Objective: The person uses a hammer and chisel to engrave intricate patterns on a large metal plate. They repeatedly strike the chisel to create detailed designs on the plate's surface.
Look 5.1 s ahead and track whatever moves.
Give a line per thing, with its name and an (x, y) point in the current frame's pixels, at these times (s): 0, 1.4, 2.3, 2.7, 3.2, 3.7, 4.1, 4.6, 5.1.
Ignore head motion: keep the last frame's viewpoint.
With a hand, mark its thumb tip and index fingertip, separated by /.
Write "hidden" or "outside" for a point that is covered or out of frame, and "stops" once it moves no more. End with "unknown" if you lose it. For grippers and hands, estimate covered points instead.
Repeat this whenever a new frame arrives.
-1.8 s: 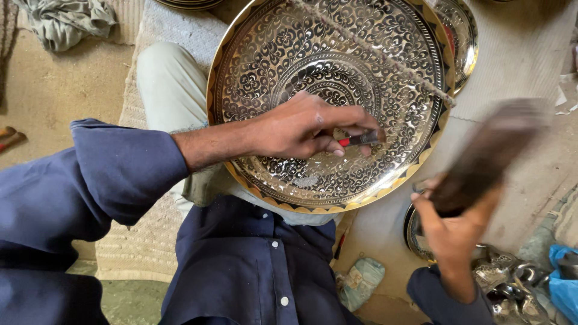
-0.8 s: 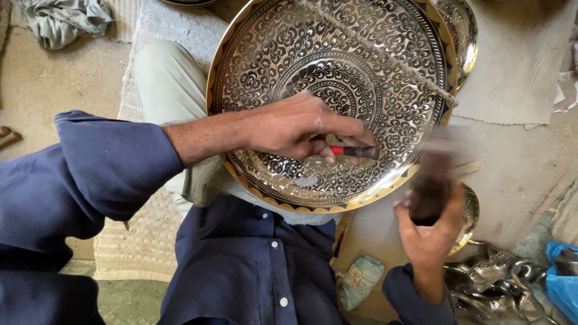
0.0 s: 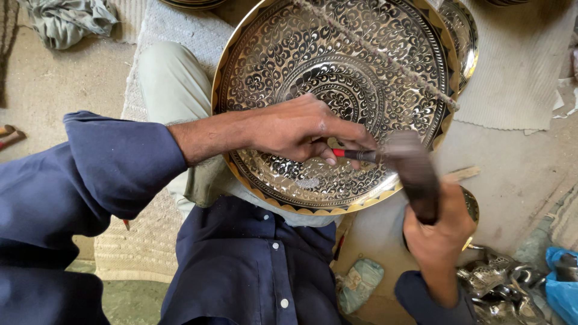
dark wooden mallet stick: (414, 176) (471, 181) (409, 207) (419, 195) (425, 189) (443, 193) (441, 191) (471, 204) (439, 197)
left hand: (337, 168)/(378, 145) (344, 164)/(387, 141) (329, 164)/(377, 155) (328, 163)/(380, 157) (330, 165)/(379, 161) (329, 165)/(381, 157) (330, 166)/(379, 156) (338, 163)/(387, 149) (327, 153)/(376, 153)
right hand: (411, 201)/(445, 175) (408, 200)/(445, 176) (396, 219)/(416, 209) (392, 214)/(429, 193) (397, 211)/(448, 186) (404, 208)/(452, 181) (407, 209)/(444, 182) (400, 206)/(461, 196) (397, 212)/(458, 199)

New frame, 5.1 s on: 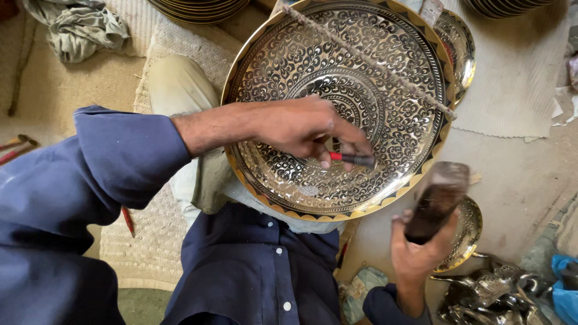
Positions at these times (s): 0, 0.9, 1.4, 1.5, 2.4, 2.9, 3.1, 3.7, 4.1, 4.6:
small chisel with red band: (351, 158) (346, 170) (344, 170) (346, 171) (353, 163) (356, 164) (294, 297) (363, 189) (365, 194) (357, 200)
dark wooden mallet stick: (437, 202) (437, 213) (395, 198) (452, 210) (476, 230) (425, 219) (441, 256) (399, 235) (408, 268) (422, 317)
left hand: (327, 159)/(374, 158) (324, 175)/(368, 170) (322, 178)/(367, 170) (322, 178)/(369, 170) (328, 170)/(373, 163) (334, 172)/(378, 173) (275, 282)/(296, 286) (336, 183)/(385, 193) (343, 189)/(388, 203) (336, 197)/(380, 214)
right hand: (397, 218)/(456, 203) (396, 220)/(438, 204) (398, 221)/(416, 198) (396, 217)/(452, 194) (403, 221)/(465, 218) (387, 221)/(433, 208) (382, 225)/(439, 229) (351, 234)/(385, 231) (360, 245)/(389, 251) (389, 270)/(415, 282)

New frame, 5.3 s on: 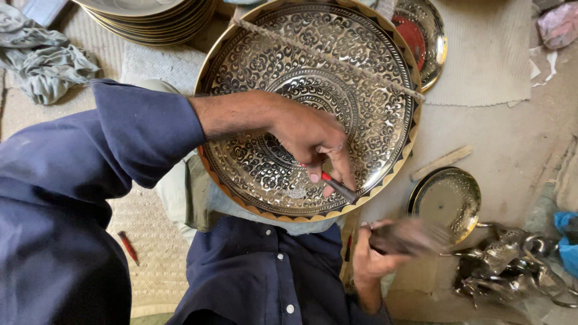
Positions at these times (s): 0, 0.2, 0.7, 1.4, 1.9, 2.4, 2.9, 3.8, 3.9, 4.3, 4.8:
small chisel with red band: (336, 185) (336, 184) (335, 183) (344, 176) (346, 138) (341, 144) (340, 143) (340, 149) (339, 147) (348, 165) (340, 185)
dark wooden mallet stick: (406, 238) (417, 249) (370, 212) (418, 235) (410, 212) (394, 175) (384, 161) (429, 172) (385, 171) (399, 204) (429, 277)
left hand: (315, 183)/(358, 194) (314, 184)/(358, 196) (317, 184)/(357, 195) (323, 176)/(364, 181) (331, 152)/(359, 133) (327, 147)/(360, 132) (328, 148)/(362, 136) (322, 153)/(355, 140) (325, 154)/(359, 142) (328, 173)/(369, 165) (319, 182)/(359, 191)
right hand: (372, 225)/(421, 234) (376, 223)/(411, 228) (372, 226)/(392, 221) (382, 216)/(407, 215) (382, 210)/(433, 210) (400, 191)/(419, 178) (397, 190)/(421, 160) (399, 193)/(432, 162) (397, 193)/(419, 166) (352, 210)/(395, 200) (379, 232)/(407, 231)

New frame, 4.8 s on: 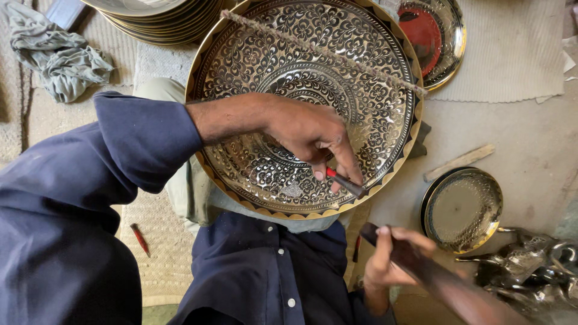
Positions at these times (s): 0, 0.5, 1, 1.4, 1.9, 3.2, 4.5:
small chisel with red band: (345, 182) (342, 182) (342, 185) (344, 185) (345, 182) (355, 172) (357, 174)
dark wooden mallet stick: (438, 280) (380, 210) (430, 243) (426, 236) (385, 210) (404, 202) (453, 213)
left hand: (324, 179)/(365, 189) (323, 180)/(364, 193) (322, 182)/(363, 193) (322, 181)/(365, 193) (325, 178)/(365, 189) (332, 176)/(376, 173) (333, 173)/(378, 174)
right hand: (387, 231)/(416, 231) (382, 218)/(404, 220) (390, 218)/(406, 215) (394, 218)/(420, 216) (390, 221)/(412, 214) (391, 214)/(435, 205) (405, 215)/(443, 198)

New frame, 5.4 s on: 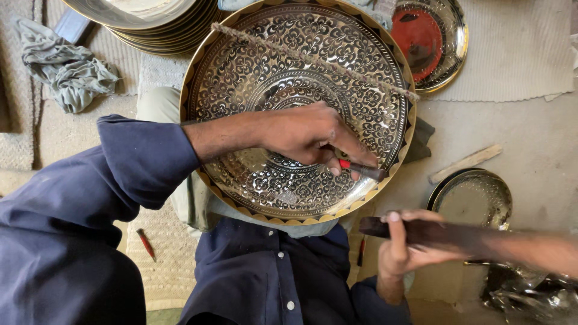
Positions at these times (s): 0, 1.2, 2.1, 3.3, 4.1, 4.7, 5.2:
small chisel with red band: (360, 169) (355, 170) (366, 164) (363, 154) (362, 155) (358, 156) (366, 157)
dark wooden mallet stick: (465, 240) (404, 186) (460, 201) (498, 254) (416, 163) (413, 169) (471, 167)
left hand: (340, 174)/(381, 166) (338, 173)/(379, 169) (342, 176)/(385, 157) (345, 164)/(384, 142) stops
right hand: (394, 217)/(466, 228) (410, 213)/(453, 193) (410, 212)/(470, 202) (448, 218)/(529, 239) (427, 193)/(450, 167) (434, 199)/(445, 168) (425, 193)/(467, 164)

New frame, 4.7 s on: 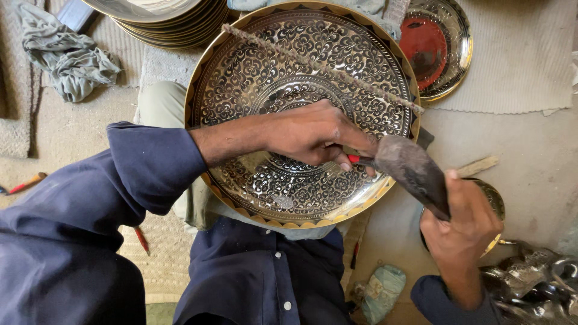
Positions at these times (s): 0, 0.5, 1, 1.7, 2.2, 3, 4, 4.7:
small chisel with red band: (363, 161) (372, 162) (373, 153) (374, 150) (373, 149) (373, 147) (373, 140) (376, 137)
dark wooden mallet stick: (415, 175) (473, 177) (503, 201) (473, 164) (474, 158) (507, 143) (457, 147) (429, 165)
left hand: (350, 173)/(389, 152) (352, 174)/(394, 152) (358, 169)/(396, 139) (358, 160)/(392, 138) (356, 162)/(391, 137) (357, 157)/(395, 134) (358, 152)/(390, 128) (358, 148)/(391, 124)
right hand: (434, 206)/(449, 177) (426, 199)/(470, 174) (434, 192)/(504, 183) (428, 184)/(462, 165) (433, 178)/(462, 166) (437, 181)/(490, 142) (445, 180)/(495, 141) (379, 190)/(433, 177)

